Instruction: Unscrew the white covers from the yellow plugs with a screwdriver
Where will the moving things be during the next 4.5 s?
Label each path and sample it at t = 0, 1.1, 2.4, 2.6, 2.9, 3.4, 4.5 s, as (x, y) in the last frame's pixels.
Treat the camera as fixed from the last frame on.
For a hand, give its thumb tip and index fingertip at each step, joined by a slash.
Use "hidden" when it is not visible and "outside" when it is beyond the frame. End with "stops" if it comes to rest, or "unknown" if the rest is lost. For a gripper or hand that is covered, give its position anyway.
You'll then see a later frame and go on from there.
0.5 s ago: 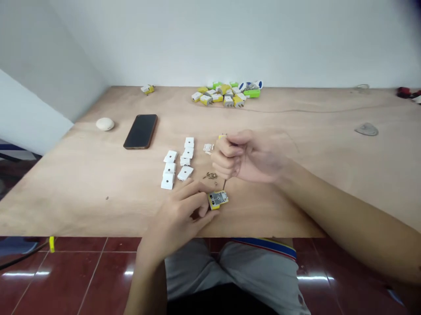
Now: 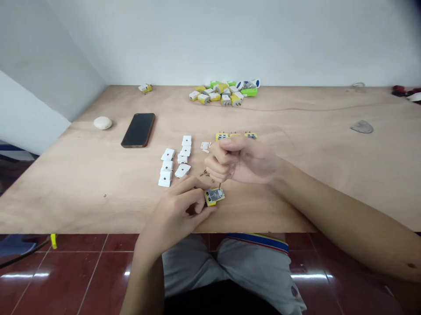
purple-handled screwdriver: (220, 185) (212, 188) (223, 180) (222, 186) (223, 191) (230, 180) (231, 182)
right hand: (216, 139)/(240, 159) (206, 138)/(244, 163) (208, 148)/(240, 165) (215, 163)/(253, 174) (221, 171)/(254, 169) (220, 171)/(239, 181) (227, 175)/(257, 169)

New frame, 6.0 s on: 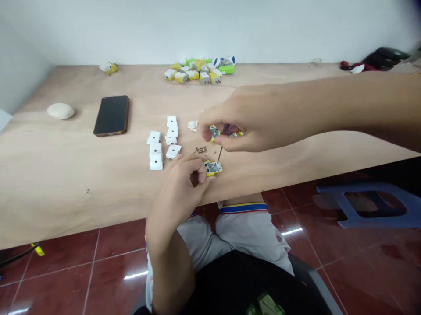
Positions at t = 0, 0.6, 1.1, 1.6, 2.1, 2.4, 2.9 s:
purple-handled screwdriver: (226, 132) (228, 135) (233, 138) (241, 132) (237, 137) (237, 138) (234, 140)
right hand: (216, 144)/(214, 148) (217, 148)/(212, 152) (220, 150)/(216, 154) (228, 143)/(228, 147) (223, 151)/(221, 154) (223, 155)/(217, 155) (224, 153)/(219, 158)

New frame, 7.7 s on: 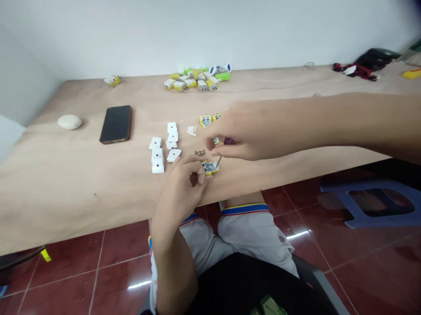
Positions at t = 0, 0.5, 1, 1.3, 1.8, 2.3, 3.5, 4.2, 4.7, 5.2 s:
purple-handled screwdriver: (228, 143) (233, 138) (239, 152) (233, 163) (212, 156) (213, 157) (220, 156) (203, 161) (278, 166) (254, 128)
opened yellow plug: (210, 167) (209, 168) (198, 172) (197, 174) (197, 175) (197, 175) (197, 175) (199, 178) (260, 159) (245, 125)
small white plastic clamp: hidden (222, 162) (223, 162) (219, 162) (200, 154) hidden hidden hidden hidden hidden
left hand: (207, 177)/(198, 186) (207, 177)/(195, 188) (197, 181)/(182, 192) (198, 184)/(186, 188) (191, 154)/(198, 154) (191, 155)/(199, 153) (187, 156)/(179, 166) (196, 185)/(200, 180) (227, 178)/(229, 175) (119, 117)/(123, 132)
right hand: (218, 152)/(217, 158) (226, 149)/(222, 152) (226, 157)/(233, 160) (222, 163)/(226, 169) (211, 153)/(208, 157) (207, 152)/(206, 155) (210, 151)/(211, 156) (199, 158)/(200, 161) (263, 162)/(254, 153) (248, 127)/(246, 127)

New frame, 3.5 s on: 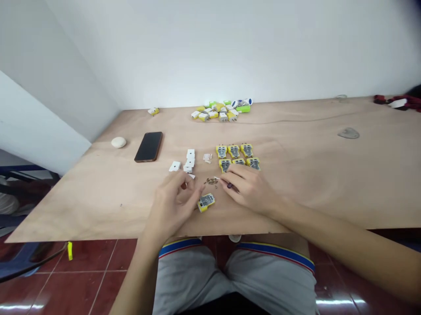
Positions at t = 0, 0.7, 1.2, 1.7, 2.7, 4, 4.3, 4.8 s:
purple-handled screwdriver: (232, 186) (214, 190) (293, 208) (271, 161) (277, 126) (273, 125) stops
opened yellow plug: (207, 202) (207, 206) (275, 195) (263, 156) (260, 152) stops
left hand: (200, 184)/(191, 193) (204, 213)/(208, 209) (234, 213)/(235, 210) (153, 147)/(153, 157) (180, 107)/(179, 127) (179, 108)/(170, 129) (180, 117)/(183, 121) unknown
right hand: (222, 181)/(223, 185) (211, 186)/(211, 189) (277, 201)/(268, 188) (264, 159)/(262, 158) (271, 120)/(266, 111) (276, 113)/(267, 110) (274, 112)/(268, 111) (272, 111)/(268, 111)

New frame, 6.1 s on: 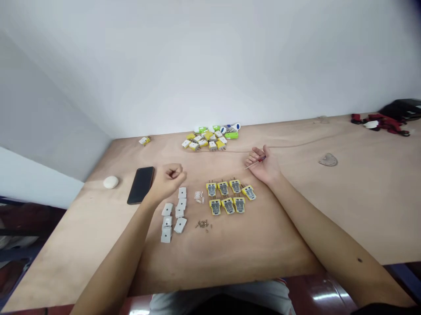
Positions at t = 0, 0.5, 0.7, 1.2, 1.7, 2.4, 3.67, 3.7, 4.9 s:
purple-handled screwdriver: (258, 160) (263, 165) (286, 163) (256, 233) (251, 235) (224, 244) (242, 246) (242, 247) (243, 252)
opened yellow plug: (215, 207) (215, 207) (215, 207) (221, 216) (222, 258) (202, 241) stops
left hand: (188, 177)/(172, 182) (207, 244)/(201, 262) (209, 240)/(213, 235) (218, 225)/(224, 219) (222, 263)/(226, 258) (192, 220)/(200, 214) (210, 232)/(214, 234) (210, 233)/(214, 235) (213, 231)/(210, 246)
right hand: (263, 146)/(259, 148) (270, 141)/(264, 147) (290, 141)/(279, 156) (247, 225)/(239, 212) (245, 226)/(238, 216) (226, 233)/(212, 225) (225, 230)/(219, 226) (224, 231)/(219, 226) (224, 232)/(217, 229)

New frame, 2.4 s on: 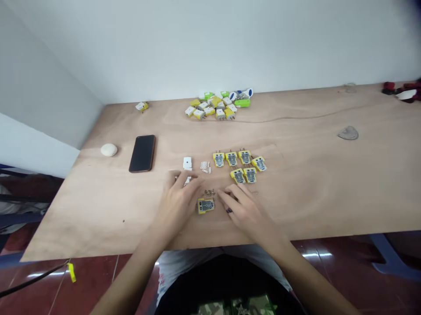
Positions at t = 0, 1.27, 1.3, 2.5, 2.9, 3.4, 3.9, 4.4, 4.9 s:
purple-handled screwdriver: (229, 210) (252, 211) (252, 211) (253, 216) (251, 215) (249, 219) (249, 224) (248, 218) (246, 216)
left hand: (197, 188)/(205, 183) (216, 199)/(220, 201) (217, 199)/(221, 201) (220, 198)/(217, 211) (217, 200)/(215, 214) (216, 205)/(201, 225) (218, 203)/(198, 221) (201, 192)/(201, 197) (202, 189)/(203, 197)
right hand: (231, 201)/(217, 193) (233, 197)/(228, 192) (232, 197)/(228, 192) (233, 198)/(226, 194) (231, 199)/(225, 195) (227, 205)/(223, 205) (230, 207)/(222, 202) (232, 201)/(224, 197) (232, 200)/(224, 195)

